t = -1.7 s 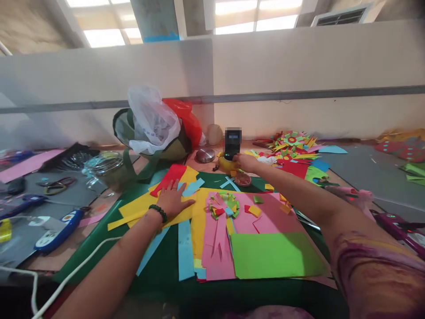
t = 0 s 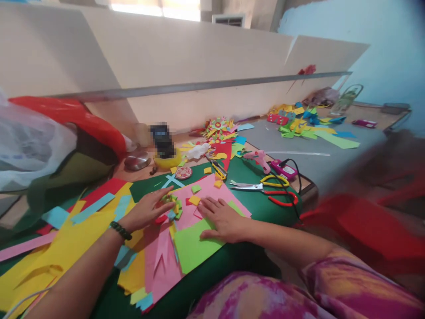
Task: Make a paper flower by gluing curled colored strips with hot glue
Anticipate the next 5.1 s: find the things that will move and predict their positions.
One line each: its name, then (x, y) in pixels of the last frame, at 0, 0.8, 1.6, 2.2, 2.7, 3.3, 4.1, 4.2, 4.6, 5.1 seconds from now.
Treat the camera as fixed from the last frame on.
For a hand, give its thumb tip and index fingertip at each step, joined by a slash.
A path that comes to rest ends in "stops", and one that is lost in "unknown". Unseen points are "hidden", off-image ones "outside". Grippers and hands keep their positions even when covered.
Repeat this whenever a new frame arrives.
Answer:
crumpled white plastic wrap: (198, 152) (198, 152) (198, 152) (198, 152) (198, 152) (198, 152) (198, 152) (198, 152) (198, 152) (209, 125)
black smartphone: (163, 142) (163, 142) (163, 142) (163, 142) (161, 143) (154, 131) (162, 140) (162, 141) (164, 142) (165, 143)
yellow tape roll: (167, 160) (167, 160) (167, 160) (167, 163) (167, 161) (160, 152) (165, 158) (166, 159) (169, 161) (169, 162)
left hand: (174, 202)/(172, 188) (169, 203)/(167, 194) (154, 198)/(156, 190) (156, 193)/(153, 186) (171, 168)/(163, 155) (161, 159)/(149, 143) (167, 165)/(155, 155) (167, 166)/(155, 156) (170, 167)/(159, 159) (167, 164)/(158, 156)
right hand: (196, 240)/(195, 206) (202, 233)/(201, 204) (178, 178)/(182, 169) (174, 161)/(178, 152) (170, 164)/(168, 157) (164, 156)/(162, 143) (170, 163)/(169, 154) (170, 163)/(169, 155) (176, 153)/(179, 151) (205, 140)/(206, 135)

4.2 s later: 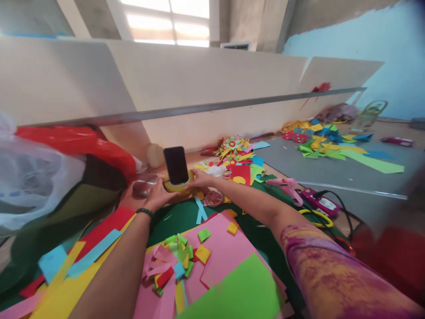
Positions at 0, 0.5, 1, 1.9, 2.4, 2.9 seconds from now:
crumpled white plastic wrap: (216, 170) (216, 170) (226, 146) (244, 142) (250, 147) (250, 147)
left hand: (179, 192)/(167, 179) (183, 193)/(171, 182) (180, 189)/(170, 179) (156, 177)/(158, 178) (156, 176)/(158, 177) (169, 169)/(170, 169)
right hand: (184, 189)/(182, 178) (190, 177)/(192, 174) (220, 161)/(221, 155) (244, 144)/(247, 137) (239, 182)/(233, 175) (222, 198)/(220, 188)

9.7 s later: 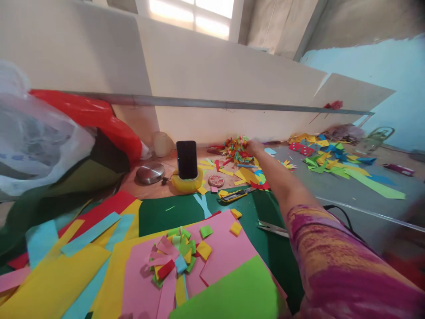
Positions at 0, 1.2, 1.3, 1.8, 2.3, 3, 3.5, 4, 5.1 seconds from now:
small white round cap: hidden hidden hidden hidden hidden hidden hidden (154, 242) (267, 305)
wide red paper strip: (100, 213) (100, 213) (100, 213) (100, 213) (100, 213) (117, 208) (123, 212) (131, 215) (131, 215)
pile of colored paper strips: (66, 270) (51, 307) (51, 299) outside outside outside stops
right hand: (245, 147)/(248, 146) (268, 284)/(259, 265) (270, 276)/(262, 262) (269, 276)/(260, 262) (270, 276)/(260, 265) (268, 269)/(261, 265) (269, 267)/(261, 264) (286, 270)/(280, 270) (269, 312)/(253, 279)

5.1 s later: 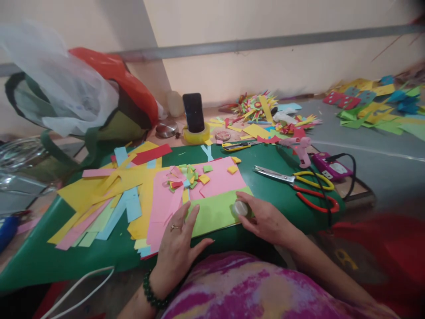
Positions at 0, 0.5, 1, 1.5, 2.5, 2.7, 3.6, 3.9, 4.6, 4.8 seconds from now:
small white round cap: (240, 209) (249, 197) (211, 212) (205, 214) stops
left hand: (207, 235)/(197, 205) (216, 241)/(213, 220) (204, 243)/(206, 225) (195, 240)/(196, 225) (187, 233)/(189, 228) (198, 235)/(202, 222) (215, 230)/(211, 217) (216, 232)/(211, 217) (215, 226)/(210, 215) (214, 226)/(210, 216)
right hand: (241, 213)/(233, 195) (247, 202)/(241, 191) (212, 218)/(206, 209) (207, 219)/(205, 216) (205, 221)/(206, 217) (206, 219)/(206, 217) (286, 196)/(279, 196) (296, 182)/(290, 183) (231, 160)/(228, 163) (224, 176)/(222, 178)

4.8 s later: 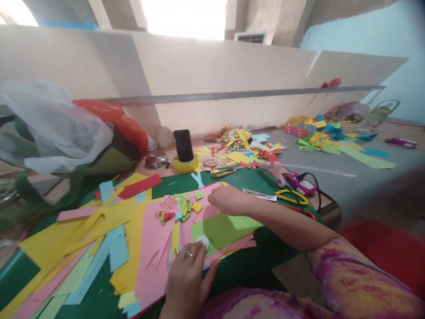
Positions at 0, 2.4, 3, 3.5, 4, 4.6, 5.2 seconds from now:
light blue pen: hidden hidden (224, 179) (223, 235) (255, 207) (203, 216) (197, 219)
left hand: (213, 257)/(208, 246) (215, 256)/(208, 241) (214, 259)/(204, 244) (209, 254)/(208, 249) (210, 259)/(209, 256) (212, 266)/(208, 273) (210, 265)/(207, 271)

